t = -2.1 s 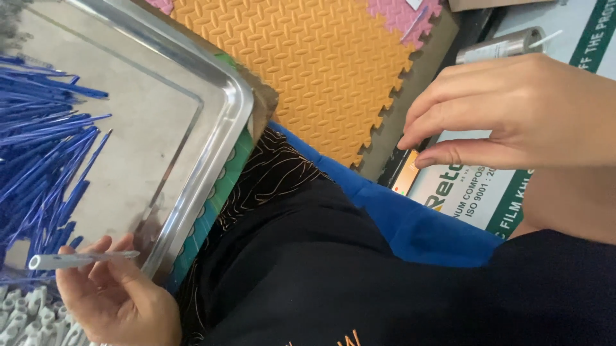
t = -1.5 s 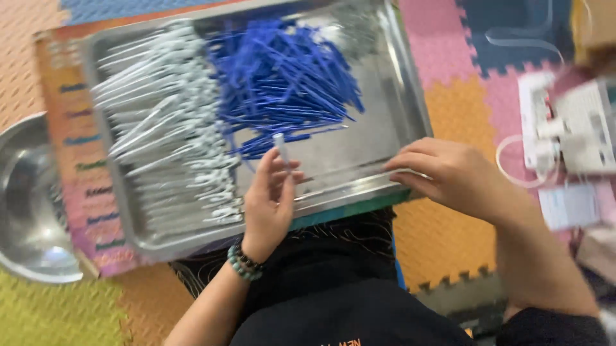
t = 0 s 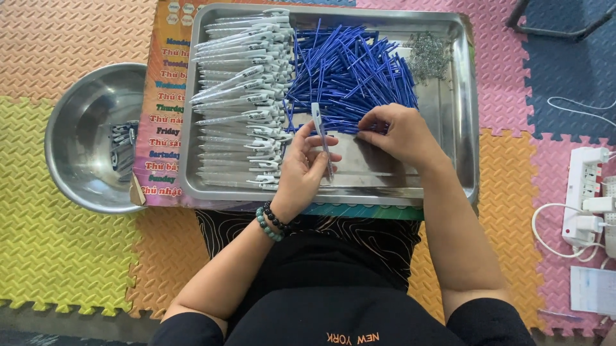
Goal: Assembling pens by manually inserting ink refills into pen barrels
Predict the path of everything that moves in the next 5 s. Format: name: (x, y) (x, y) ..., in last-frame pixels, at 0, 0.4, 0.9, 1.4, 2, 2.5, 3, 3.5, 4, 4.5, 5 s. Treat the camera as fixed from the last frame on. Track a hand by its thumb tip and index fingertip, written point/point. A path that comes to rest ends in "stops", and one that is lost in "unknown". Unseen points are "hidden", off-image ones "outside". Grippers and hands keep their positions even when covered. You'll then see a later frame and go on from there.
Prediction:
clear pen barrel with white clip: (322, 137) (322, 137) (321, 137) (320, 137) (323, 138) (322, 137) (331, 137) (323, 137) (338, 137) stops
short blue pen plunger: hidden hidden hidden hidden hidden hidden (372, 117) (349, 130) (376, 105) (363, 96) (366, 96)
left hand: (323, 154)/(312, 120) (325, 153)/(313, 119) (324, 152)/(312, 119) (324, 151)/(310, 118) (324, 153)/(315, 119) (323, 152)/(313, 118) (330, 155)/(322, 119) (326, 152)/(314, 119) (332, 156)/(335, 124) (337, 162)/(339, 127) (335, 162)/(336, 128)
right hand: (364, 137)/(361, 127) (367, 128)/(363, 122) (366, 130)/(363, 125) (366, 129)/(363, 122) (366, 128)/(360, 112) (368, 128)/(361, 104) (370, 126)/(376, 72) (359, 136)/(359, 128) (375, 110)/(381, 103) (359, 97)/(376, 73) (358, 101)/(378, 67)

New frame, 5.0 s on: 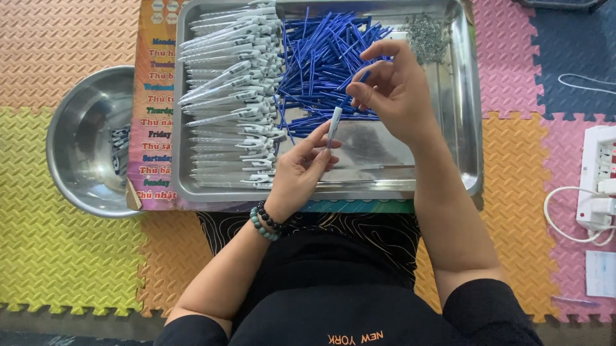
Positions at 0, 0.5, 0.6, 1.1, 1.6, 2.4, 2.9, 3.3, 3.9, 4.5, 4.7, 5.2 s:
clear pen barrel with white clip: (332, 132) (335, 133) (337, 134) (335, 137) (334, 135) (333, 135) (334, 138) (333, 138) (114, 73) hidden hidden hidden
short blue pen plunger: (356, 86) (358, 86) (351, 93) (345, 93) (341, 98) (340, 99) hidden hidden hidden hidden hidden hidden
left hand: (329, 157)/(329, 122) (331, 158)/(333, 124) (332, 159)/(334, 124) (332, 159)/(331, 124) (332, 155)/(332, 122) (330, 156)/(330, 123) (331, 158)/(333, 125) (331, 159)/(332, 124) (141, 108)/(101, 79) (80, 137)/(55, 117) (163, 121)/(155, 109) (243, 152)/(246, 142)
right hand: (348, 92)/(367, 55) (350, 91)/(364, 68) (349, 93)/(354, 73) (345, 89)/(352, 76) (344, 91)/(344, 83) (339, 96)/(343, 96) (343, 102)/(351, 100) (344, 101)/(341, 100) (379, 68)/(381, 67) (438, 48)/(437, 48) (425, 65)/(429, 67) (423, 75)/(426, 77)

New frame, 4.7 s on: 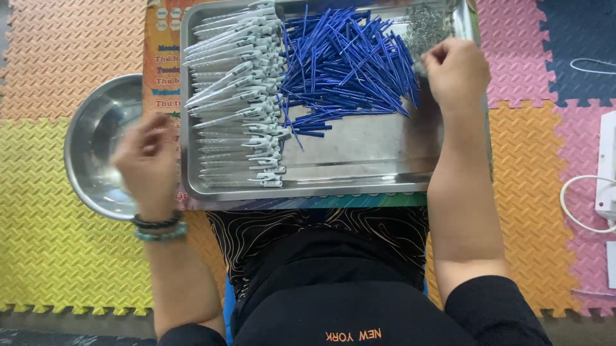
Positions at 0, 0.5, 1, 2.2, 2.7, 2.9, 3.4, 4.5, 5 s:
blue ink refill: hidden hidden hidden hidden (376, 82) (374, 76) (371, 77) (332, 141) (333, 141)
left hand: (171, 125)/(162, 114) (248, 152)/(249, 141) (337, 136)/(332, 113) (339, 154)/(333, 120) (331, 152)/(325, 117) (335, 154)/(335, 124) (339, 157)/(342, 127) (332, 151)/(332, 122) (333, 152)/(333, 122)
right hand: (429, 56)/(433, 59) (426, 67)/(429, 68) (363, 73)/(372, 58) (384, 51)/(388, 50) (374, 76)/(373, 73) (389, 47)/(406, 9) (387, 51)/(396, 27) (415, 82)/(412, 68) (424, 98)/(419, 82)

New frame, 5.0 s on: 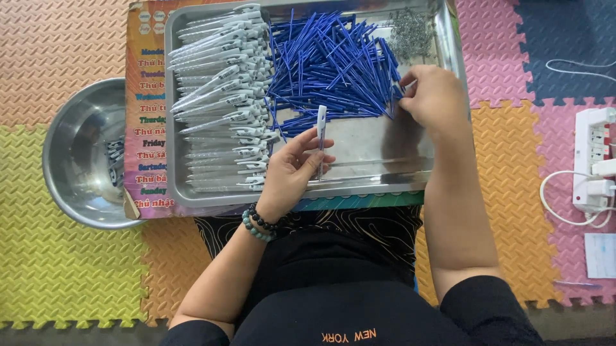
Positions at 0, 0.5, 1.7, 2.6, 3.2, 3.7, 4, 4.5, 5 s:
clear pen barrel with white clip: (321, 138) (325, 139) (328, 139) (327, 142) (327, 142) (327, 141) (249, 121) (103, 180) hidden
short blue pen plunger: (401, 91) (345, 78) (334, 103) (332, 108) (333, 109) (331, 103) hidden hidden hidden
left hand: (321, 158)/(320, 128) (325, 160)/(324, 130) (325, 160)/(328, 132) (322, 158)/(324, 129) (322, 159)/(324, 130) (323, 157)/(323, 129) (263, 151)/(251, 120) (109, 187)/(96, 175) (157, 138)/(144, 117)
right hand: (408, 103)/(402, 88) (345, 81)/(346, 51) (338, 96)/(336, 91) (336, 105)/(334, 104) (335, 108)/(335, 108) (337, 97)/(331, 90) (370, 65)/(369, 60) (366, 73)/(366, 68) (416, 25)/(415, 21)

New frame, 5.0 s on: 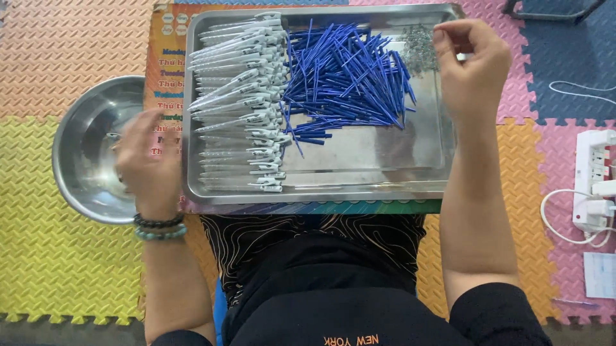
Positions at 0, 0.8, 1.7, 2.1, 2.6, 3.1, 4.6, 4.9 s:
blue ink refill: hidden hidden hidden hidden hidden hidden (386, 95) (372, 87)
small metal spring: hidden (418, 60) (364, 69) (350, 99) (351, 103) (348, 107) hidden hidden
left hand: (171, 130)/(160, 108) (230, 130)/(234, 120) (333, 144)/(331, 124) (336, 148)/(337, 130) (337, 148)/(338, 131) (337, 148)/(338, 131) (335, 151)/(332, 127) (339, 155)/(337, 129)
right hand: (437, 34)/(437, 31) (418, 62)/(422, 57) (369, 71)/(374, 64) (354, 90)/(353, 86) (358, 95)/(357, 92) (354, 106)/(354, 104) (376, 87)/(374, 76) (373, 81)/(373, 84)

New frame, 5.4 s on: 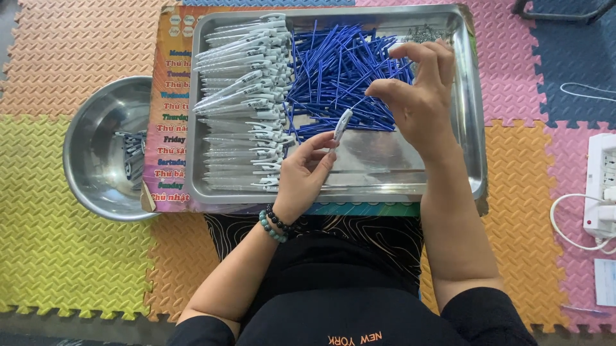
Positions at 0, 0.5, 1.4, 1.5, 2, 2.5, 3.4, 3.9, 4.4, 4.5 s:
clear pen barrel with white clip: (338, 133) (340, 136) (340, 134) (340, 133) (306, 127) (309, 128) (334, 134) (335, 135) (340, 137) (341, 137)
blue ink refill: (362, 100) (344, 127) (338, 144) (338, 144) (309, 135) (312, 135) hidden hidden hidden hidden
short blue pen plunger: hidden hidden hidden hidden hidden (350, 114) (348, 104) (351, 97) (363, 95) (363, 96)
left hand: (334, 159)/(333, 134) (335, 159)/(334, 135) (333, 162)/(334, 129) (334, 161)/(333, 128) (313, 148)/(302, 118) (314, 145)/(304, 120) (331, 158)/(331, 132) (331, 159)/(332, 131) (334, 165)/(336, 135) (334, 165)/(336, 135)
right hand: (367, 86)/(368, 92) (364, 103)/(360, 105) (349, 98)/(354, 93) (351, 98)/(352, 96) (349, 103)/(347, 100) (351, 112)/(350, 108) (353, 106)/(346, 96) (346, 116)/(352, 72) (360, 102)/(374, 77) (361, 103)/(374, 79)

